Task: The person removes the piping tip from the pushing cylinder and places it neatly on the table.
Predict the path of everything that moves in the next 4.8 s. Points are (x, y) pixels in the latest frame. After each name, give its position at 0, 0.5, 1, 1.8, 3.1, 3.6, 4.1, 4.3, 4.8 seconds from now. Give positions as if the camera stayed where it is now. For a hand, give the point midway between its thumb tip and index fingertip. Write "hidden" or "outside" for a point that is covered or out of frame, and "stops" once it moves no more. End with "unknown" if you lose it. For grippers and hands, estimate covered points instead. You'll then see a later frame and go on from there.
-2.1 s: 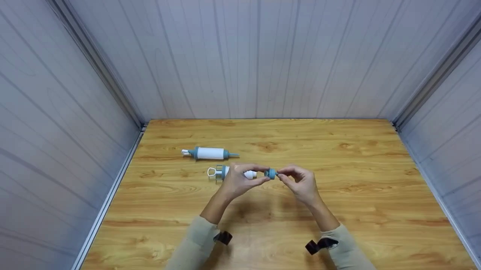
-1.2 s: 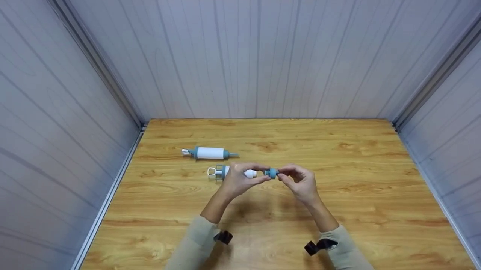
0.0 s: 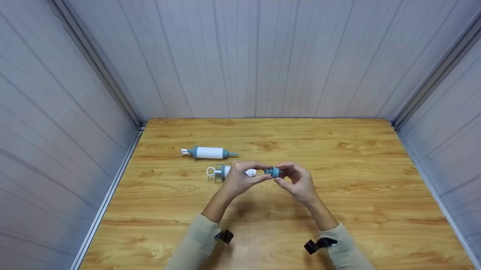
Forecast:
teal piping tip: (270, 172) (270, 172) (270, 171) (277, 167) (295, 159) (298, 167) (296, 170) (295, 172) (294, 175)
teal screw ring: (276, 173) (278, 170) (281, 170) (302, 165) (327, 158) (327, 163) (328, 167) (328, 170) (330, 174)
left hand: (269, 170) (267, 171) (266, 170) (273, 165) (290, 157) (294, 165) (292, 169) (291, 170) (291, 173)
right hand: (275, 172) (276, 170) (280, 170) (301, 165) (324, 157) (324, 161) (326, 166) (326, 168) (327, 172)

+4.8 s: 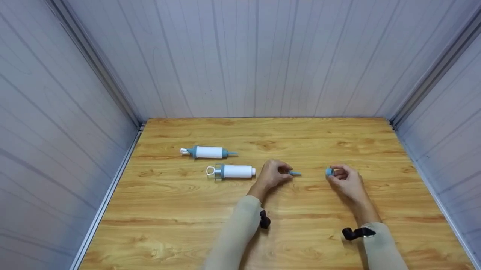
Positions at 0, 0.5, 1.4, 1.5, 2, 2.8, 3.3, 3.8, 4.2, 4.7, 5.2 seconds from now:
left hand: (290, 172) (290, 172) (289, 172) (289, 172) (289, 167) (281, 153) (267, 147) (251, 142) (237, 141) (222, 143) (213, 151)
right hand: (326, 171) (328, 172) (328, 173) (329, 173) (330, 170) (319, 169) (310, 170) (304, 169) stops

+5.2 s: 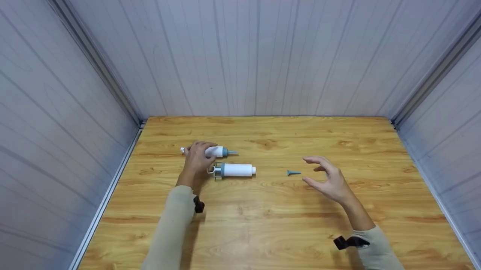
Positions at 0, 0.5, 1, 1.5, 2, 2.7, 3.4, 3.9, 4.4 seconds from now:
white piping syringe cylinder: (211, 151) (209, 154) (208, 154) (208, 151) (207, 151) (217, 148) (234, 151) (243, 156) (252, 158)
teal screw cap with nozzle: (227, 152) (226, 155) (226, 155) (223, 150) (223, 149) (233, 148) (250, 151) (261, 156) (271, 160)
left hand: (214, 149) (208, 152) (207, 153) (205, 151) (204, 149) (214, 147) (229, 149) (240, 155) (248, 159)
right hand: (302, 168) (302, 167) (302, 166) (306, 161) (304, 159) (301, 154) (294, 157) (292, 160) (288, 161)

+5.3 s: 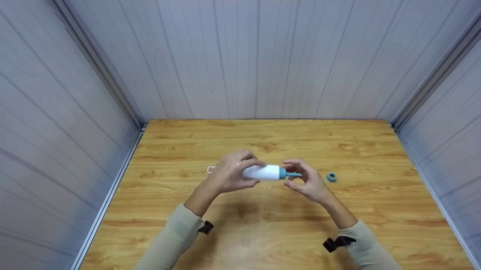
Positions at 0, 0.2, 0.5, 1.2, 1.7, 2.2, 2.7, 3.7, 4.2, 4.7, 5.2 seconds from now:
white piping syringe cylinder: (262, 173) (264, 174) (265, 176) (267, 179) stops
teal screw cap with nozzle: (285, 173) (287, 175) (289, 176) (293, 178) stops
left hand: (260, 173) (262, 174) (263, 176) (263, 179) (263, 181) stops
right hand: (282, 171) (281, 172) (282, 175) (286, 178) stops

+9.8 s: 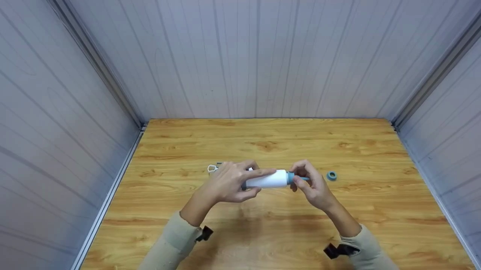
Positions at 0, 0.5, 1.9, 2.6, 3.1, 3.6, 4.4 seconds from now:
white piping syringe cylinder: (266, 179) (266, 179) (265, 179) (266, 178) (265, 178) (261, 177) (248, 173)
left hand: (265, 179) (265, 180) (264, 179) (265, 178) (264, 178) (259, 177) (245, 173)

